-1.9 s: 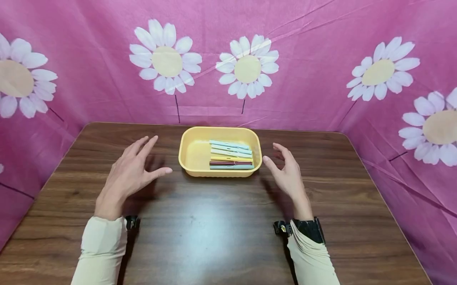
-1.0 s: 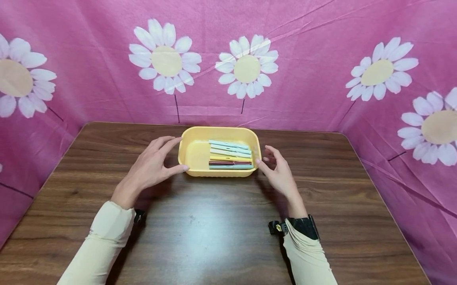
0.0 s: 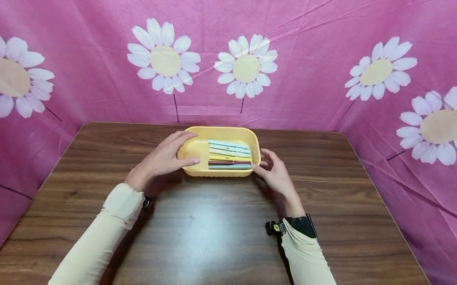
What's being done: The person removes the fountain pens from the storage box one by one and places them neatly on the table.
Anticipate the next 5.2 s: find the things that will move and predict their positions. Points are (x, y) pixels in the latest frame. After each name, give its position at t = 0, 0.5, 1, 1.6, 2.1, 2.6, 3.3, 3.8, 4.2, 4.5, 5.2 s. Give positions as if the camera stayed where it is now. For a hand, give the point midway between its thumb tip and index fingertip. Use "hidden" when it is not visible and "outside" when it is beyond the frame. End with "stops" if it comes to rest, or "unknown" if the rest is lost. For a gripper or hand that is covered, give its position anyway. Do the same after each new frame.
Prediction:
light blue fountain pen: (228, 143) (228, 143) (228, 143) (228, 143) (228, 143) (228, 145) (228, 144) (227, 144) (224, 142) (222, 139) (204, 126)
left hand: (202, 148) (208, 145) (216, 142) (220, 139) (221, 140) (219, 147) (219, 147) (219, 146) (215, 141) (213, 138) (189, 129)

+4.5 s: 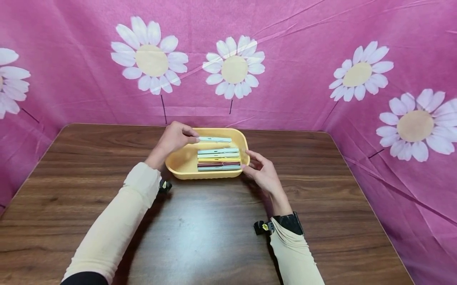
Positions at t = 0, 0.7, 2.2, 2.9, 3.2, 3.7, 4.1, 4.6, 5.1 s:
light blue fountain pen: (211, 139) (192, 127) (132, 137) (118, 151) (120, 152) (126, 151) (127, 151) stops
left hand: (202, 139) (177, 130) (111, 144) (99, 156) (101, 156) (108, 152) (111, 150) stops

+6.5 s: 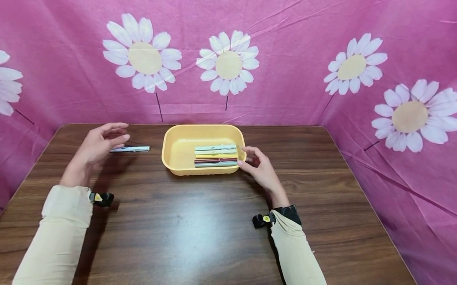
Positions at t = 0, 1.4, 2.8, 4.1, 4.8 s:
left hand: (131, 131) (193, 138) (207, 143) (207, 155) (208, 150)

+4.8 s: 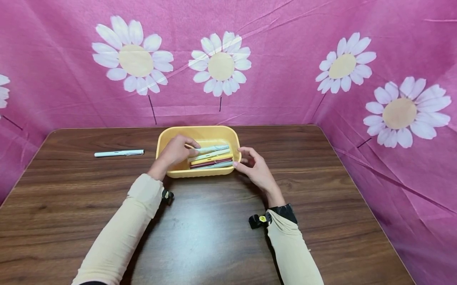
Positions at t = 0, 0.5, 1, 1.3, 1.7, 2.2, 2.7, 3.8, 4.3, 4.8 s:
light blue fountain pen: (209, 149) (208, 146) (205, 144) (203, 143) (200, 141) (196, 139) (190, 138) (163, 133) (148, 135) (135, 139)
left hand: (202, 151) (199, 145) (197, 142) (194, 140) (190, 137) (185, 136) (178, 134) (148, 130) (130, 131) (115, 136)

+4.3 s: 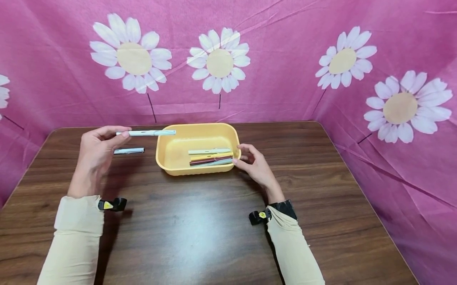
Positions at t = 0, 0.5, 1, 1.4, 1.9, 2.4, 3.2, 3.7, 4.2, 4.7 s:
light blue fountain pen: (146, 133) (135, 137) (120, 146) (119, 152) (118, 157) stops
left hand: (129, 130) (114, 135) (102, 144) (102, 151) (103, 155) (102, 156) (100, 153) stops

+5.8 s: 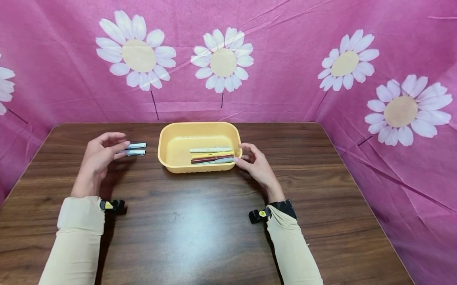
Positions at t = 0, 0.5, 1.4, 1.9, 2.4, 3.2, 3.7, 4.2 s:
left hand: (127, 139) (147, 138) (172, 141) (183, 137) (192, 140) (199, 147) (201, 150) (201, 154)

